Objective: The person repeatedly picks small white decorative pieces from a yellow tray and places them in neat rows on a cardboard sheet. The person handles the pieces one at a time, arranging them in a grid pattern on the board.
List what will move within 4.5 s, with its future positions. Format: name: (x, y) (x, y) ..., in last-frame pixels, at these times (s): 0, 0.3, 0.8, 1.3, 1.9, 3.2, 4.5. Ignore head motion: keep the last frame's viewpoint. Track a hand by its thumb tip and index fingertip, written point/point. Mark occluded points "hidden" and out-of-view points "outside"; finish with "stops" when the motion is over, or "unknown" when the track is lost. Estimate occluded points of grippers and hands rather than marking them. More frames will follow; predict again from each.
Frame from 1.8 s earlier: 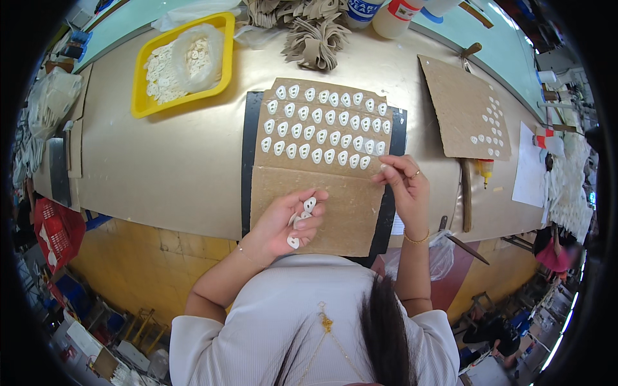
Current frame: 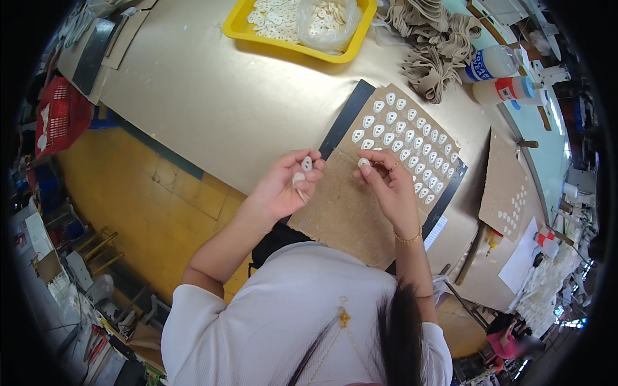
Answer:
white teardrop piece: (364, 163) (358, 155) (352, 150) stops
white teardrop piece: hidden hidden hidden hidden (335, 170) (359, 156) (359, 156)
white teardrop piece: hidden hidden hidden hidden hidden (344, 173) (367, 165)
left hand: (304, 146)/(317, 156) (298, 141)/(316, 137) (286, 136)/(276, 120) (294, 133)/(280, 130) (325, 160)/(324, 167) (334, 166)/(337, 177) (345, 175)/(342, 189)
right hand: (362, 169)/(358, 157) (357, 157)/(356, 149) (353, 149)/(354, 146) (350, 151)/(353, 147) (328, 176)/(329, 160) (348, 179)/(348, 170) (355, 192)/(358, 180)

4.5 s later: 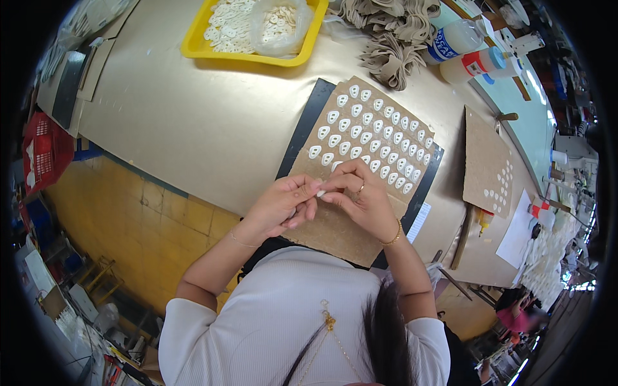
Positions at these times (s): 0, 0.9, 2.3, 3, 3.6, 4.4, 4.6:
white teardrop piece: (321, 192) (345, 174) (346, 172) (346, 172) (346, 172) hidden hidden
white teardrop piece: hidden (291, 196) (363, 188) (356, 179) (356, 178) hidden hidden
handful of white pieces: hidden hidden hidden hidden (271, 0) (335, 167) (343, 179)
left hand: (315, 179)/(315, 194) (288, 153)/(320, 156) (287, 21)/(288, 11) (287, 14)/(284, 10) (282, 5)/(276, 4) (346, 147)/(361, 155) (352, 161)/(367, 168)
right hand: (327, 195)/(328, 183) (352, 169)/(354, 162) (365, 189)/(364, 182) (360, 181)/(361, 175) (362, 182)/(364, 177) (378, 181)/(380, 174) (379, 185)/(380, 174)

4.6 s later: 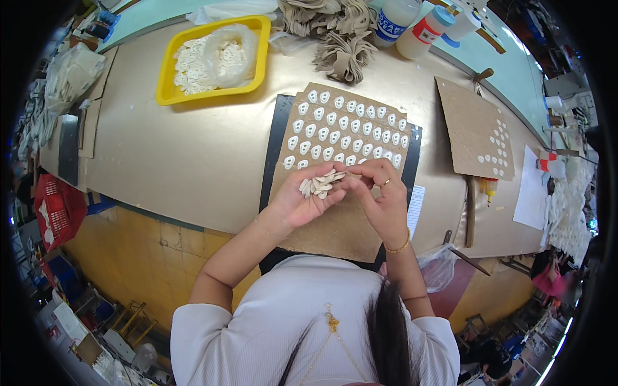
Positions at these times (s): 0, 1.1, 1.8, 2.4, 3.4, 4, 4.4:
handful of white pieces: (321, 183) (319, 192) (323, 192) (316, 195) (279, 207) (293, 206) (293, 198)
white teardrop piece: hidden (375, 171) (368, 169) (370, 180) (335, 162) hidden hidden
left hand: (325, 164)/(342, 167) (317, 166)/(333, 178) (321, 166)/(339, 173) (315, 171)/(330, 171) (287, 183)/(286, 189) (304, 181)/(312, 190) (300, 173)/(305, 187)
right hand: (352, 181)/(351, 170) (379, 170)/(378, 160) (369, 174)/(369, 167) (370, 181)/(368, 172) (338, 183)/(337, 172) (324, 212)/(333, 204) (343, 201)/(351, 203)

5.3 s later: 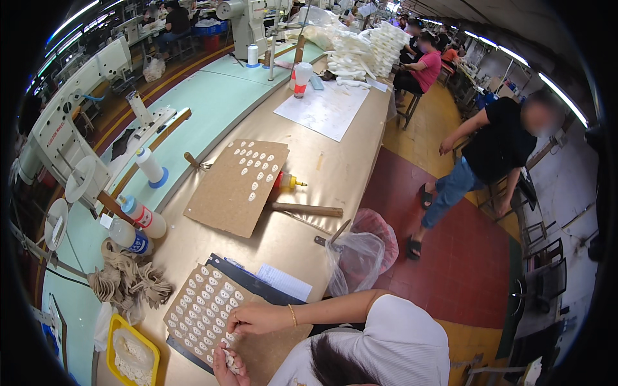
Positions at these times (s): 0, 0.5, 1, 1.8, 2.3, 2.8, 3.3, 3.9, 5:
handful of white pieces: (232, 360) (233, 352) (241, 350) (237, 355) (238, 365) (237, 367) (239, 366) hidden (240, 359)
white teardrop piece: (231, 335) (234, 326) (237, 318) (231, 321) (226, 324) (231, 324) (237, 315) (237, 313) hidden
left hand: (228, 361)/(225, 345) (221, 342)/(226, 337) (223, 341)/(230, 332) (219, 345)/(224, 335) (223, 356)/(226, 347) stops
right hand: (238, 331)/(233, 331) (241, 323)/(230, 317) (240, 312)/(235, 308) (227, 314)/(226, 311) (229, 321)/(219, 314) (235, 321)/(229, 320) (241, 313)/(235, 310) (241, 311)/(232, 306) (243, 338)/(235, 335)

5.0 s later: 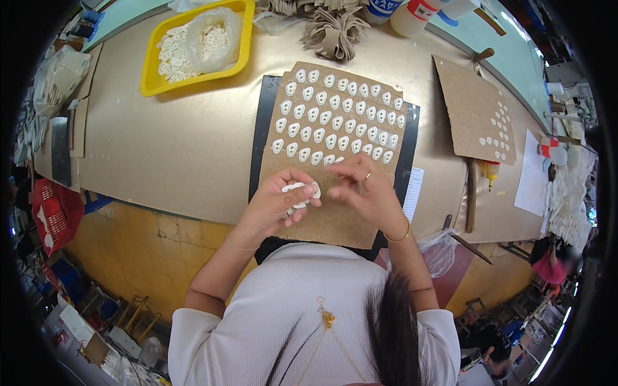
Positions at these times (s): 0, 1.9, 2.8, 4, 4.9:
handful of white pieces: (298, 197) (313, 211) (312, 208) (306, 213) (271, 228)
white teardrop piece: (315, 190) (365, 169) stops
white teardrop piece: hidden (336, 198) hidden hidden (371, 173)
white teardrop piece: hidden hidden (336, 195) hidden (382, 174)
white teardrop piece: hidden hidden hidden (324, 191) (296, 178)
left hand: (312, 186)/(309, 182) (322, 195)/(328, 192) (327, 192)/(332, 197) (321, 189)/(329, 195) (281, 203)/(289, 207)
right hand: (334, 190)/(332, 178) (343, 196)/(343, 193) (360, 191)/(363, 172) (357, 190)/(359, 169) (298, 183)/(300, 177)

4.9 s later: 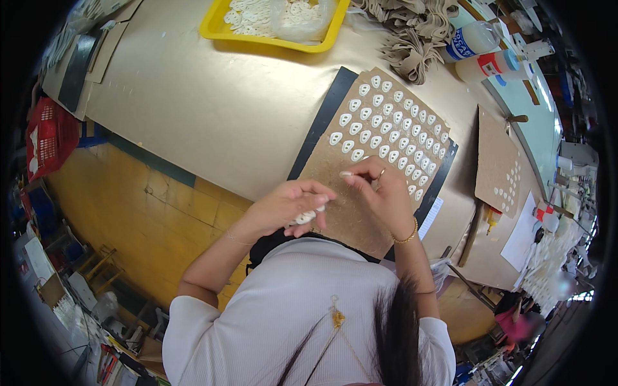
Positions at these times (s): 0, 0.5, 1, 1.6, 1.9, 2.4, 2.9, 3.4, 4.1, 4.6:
handful of white pieces: (304, 216) (284, 187) (287, 192) (286, 181) (286, 185) (285, 186) (300, 185) (301, 190) (301, 198) (296, 192)
white teardrop piece: (346, 175) (326, 156) stops
white teardrop piece: hidden (299, 176) (309, 179) (342, 161) (345, 161) (334, 160) stops
white teardrop piece: hidden hidden hidden hidden hidden hidden (309, 173) (320, 178) (347, 169) (345, 168)
left hand: (324, 194)/(327, 200) (295, 167)/(300, 172) (299, 168)/(302, 172) (289, 154)/(306, 154) (292, 159)/(301, 160) (291, 156)/(303, 161) (310, 175)/(309, 164) (316, 177)/(310, 180) (313, 173)/(315, 181) (305, 164)/(310, 168)
right hand: (345, 180)/(348, 175) (328, 154)/(335, 158) (318, 182)/(315, 170) (351, 161)/(344, 154) (346, 160)/(345, 153) (337, 159)/(338, 153) (318, 170)/(318, 171) (318, 184)/(324, 184) (348, 173)/(349, 172) (351, 168)/(352, 162)

